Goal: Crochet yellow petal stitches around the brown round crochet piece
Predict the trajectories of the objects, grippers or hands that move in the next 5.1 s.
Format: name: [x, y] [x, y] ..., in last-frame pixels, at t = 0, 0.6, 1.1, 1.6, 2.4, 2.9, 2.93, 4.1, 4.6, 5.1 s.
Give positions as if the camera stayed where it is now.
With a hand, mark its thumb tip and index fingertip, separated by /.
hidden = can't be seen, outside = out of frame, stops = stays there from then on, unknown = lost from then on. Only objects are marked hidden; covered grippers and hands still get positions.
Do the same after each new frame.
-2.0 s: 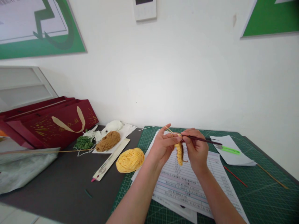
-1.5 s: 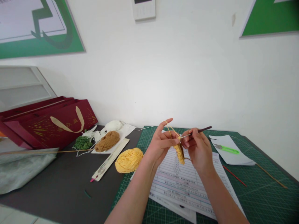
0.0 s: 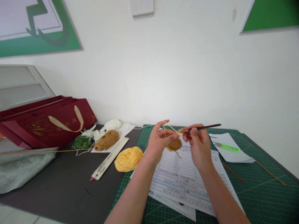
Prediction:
dark-handled crochet hook: [200, 128] [203, 128] [199, 129] [196, 128] [195, 129] [200, 129] [200, 129] [207, 134] [208, 142] [198, 139]
left hand: [172, 129]/[172, 123] [171, 129]/[172, 123] [171, 128]/[171, 122] [173, 128]/[172, 122] [180, 136]/[170, 121] [180, 136]/[171, 119] [180, 136]/[171, 119] [179, 135]/[169, 120] [178, 134]/[169, 120] [180, 136]/[167, 118]
right hand: [192, 126]/[191, 131] [192, 128]/[191, 131] [187, 128]/[186, 131] [188, 127]/[184, 126] [192, 126]/[188, 131] [195, 127]/[192, 131] [195, 127]/[192, 131] [193, 132]/[190, 133] [188, 137]/[187, 136] [182, 134]/[183, 135]

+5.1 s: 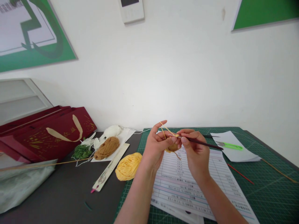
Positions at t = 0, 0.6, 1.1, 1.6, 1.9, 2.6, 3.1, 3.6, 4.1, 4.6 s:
dark-handled crochet hook: [199, 142] [190, 150] [197, 133] [193, 136] [194, 136] [205, 135] [196, 133] [199, 131] [204, 132] [205, 140]
brown round crochet piece with yellow edging: [172, 146] [172, 143] [174, 146] [172, 149] [172, 148] [176, 154] [175, 152] stops
left hand: [180, 140]/[166, 121] [178, 137]/[161, 120] [176, 138]/[161, 117] [178, 136]/[163, 121] [179, 139]/[157, 119] [182, 143]/[170, 124] [184, 143]/[170, 122] [180, 141]/[169, 124] stops
right hand: [182, 137]/[183, 138] [177, 141]/[179, 131] [188, 131]/[183, 129] [180, 133]/[176, 129] [179, 135]/[177, 128] [193, 134]/[190, 136] [186, 133]/[184, 135] [190, 131]/[190, 134] [191, 133]/[191, 135] [187, 139]/[185, 140]

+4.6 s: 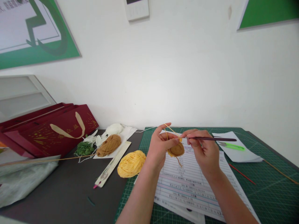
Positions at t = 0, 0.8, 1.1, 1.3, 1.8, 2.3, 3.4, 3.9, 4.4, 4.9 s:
dark-handled crochet hook: [208, 139] [193, 158] [207, 143] [202, 133] [194, 135] [196, 142] [199, 132] [201, 131] [207, 130] [209, 133]
left hand: [182, 139]/[171, 124] [173, 130]/[169, 123] [182, 139]/[162, 118] [181, 140]/[166, 118] [183, 135]/[172, 122] [184, 140]/[165, 120] [188, 142]/[176, 123] [183, 141]/[174, 124] stops
right hand: [190, 138]/[188, 139] [180, 142]/[179, 144] [187, 138]/[187, 139] [194, 131]/[190, 136] [183, 132]/[178, 130] [181, 138]/[180, 131] [186, 133]/[186, 134] [191, 131]/[191, 133] [194, 132]/[193, 133] [193, 134]/[192, 135]

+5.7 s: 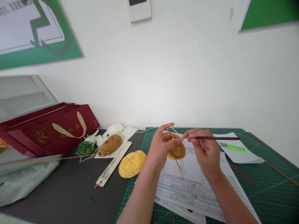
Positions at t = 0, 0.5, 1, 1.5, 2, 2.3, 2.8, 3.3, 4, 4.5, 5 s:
dark-handled crochet hook: [210, 138] [203, 148] [201, 147] [201, 149] [200, 133] [202, 136] [203, 136] [204, 135] [214, 138] [208, 143] [207, 142]
left hand: [185, 140]/[174, 124] [183, 138]/[174, 123] [175, 130]/[173, 124] [185, 138]/[169, 121] [188, 140]/[173, 120] [188, 140]/[174, 121] [191, 140]/[175, 122] [190, 139]/[174, 122] [188, 138]/[173, 121] [190, 138]/[170, 121] [190, 139]/[173, 121]
right hand: [191, 137]/[190, 138] [183, 140]/[184, 141] [183, 139]/[184, 141] [183, 141]/[183, 134] [194, 130]/[190, 136] [190, 132]/[185, 133] [187, 133]/[187, 134] [190, 132]/[188, 134] [196, 133]/[195, 136] [188, 135]/[190, 136] [192, 134]/[192, 135]

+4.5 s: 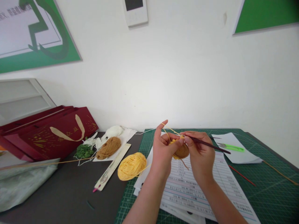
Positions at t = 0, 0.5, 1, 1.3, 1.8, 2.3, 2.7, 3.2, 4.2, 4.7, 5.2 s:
dark-handled crochet hook: [205, 144] [204, 143] [199, 138] [207, 141] [207, 135] [211, 137] [211, 141] [209, 145] [208, 146] [194, 136] [202, 139]
left hand: [187, 139]/[168, 122] [187, 140]/[171, 123] [185, 140]/[172, 123] [182, 138]/[170, 123] [180, 138]/[171, 125] [169, 130]/[170, 126] [170, 131]/[170, 126] [180, 139]/[170, 124] [183, 139]/[159, 117] [184, 139]/[168, 119] [183, 140]/[166, 122]
right hand: [186, 136]/[187, 137] [189, 135]/[189, 136] [191, 134]/[190, 137] [190, 134]/[191, 136] [195, 133]/[194, 135] [193, 137]/[192, 137] [190, 138]/[190, 140] [187, 140]/[186, 141] [187, 140]/[188, 141] [188, 133]/[181, 135] [185, 136]/[182, 136]

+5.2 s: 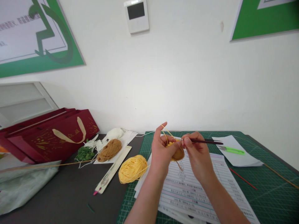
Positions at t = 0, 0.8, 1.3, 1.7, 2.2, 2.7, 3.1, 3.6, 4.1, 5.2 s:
dark-handled crochet hook: [202, 141] [203, 136] [199, 139] [200, 137] [201, 135] [201, 134] [198, 136] [201, 136] [203, 137] [207, 136]
brown round crochet piece with yellow edging: [177, 152] [179, 158] [178, 154] [178, 152] [177, 152] [180, 150] [181, 151] [181, 155] stops
left hand: [184, 143]/[167, 125] [186, 149]/[175, 124] [187, 148]/[174, 125] [186, 148]/[173, 126] [186, 150]/[175, 125] [182, 143]/[177, 125] [186, 146]/[178, 125] [185, 147]/[180, 126] [185, 145]/[183, 127] [189, 150]/[178, 123]
right hand: [186, 139]/[183, 139] [199, 135]/[195, 139] [185, 138]/[184, 139] [190, 136]/[188, 138] [194, 135]/[192, 137] [197, 134]/[194, 137] [197, 135]/[193, 137] [200, 135]/[196, 139] stops

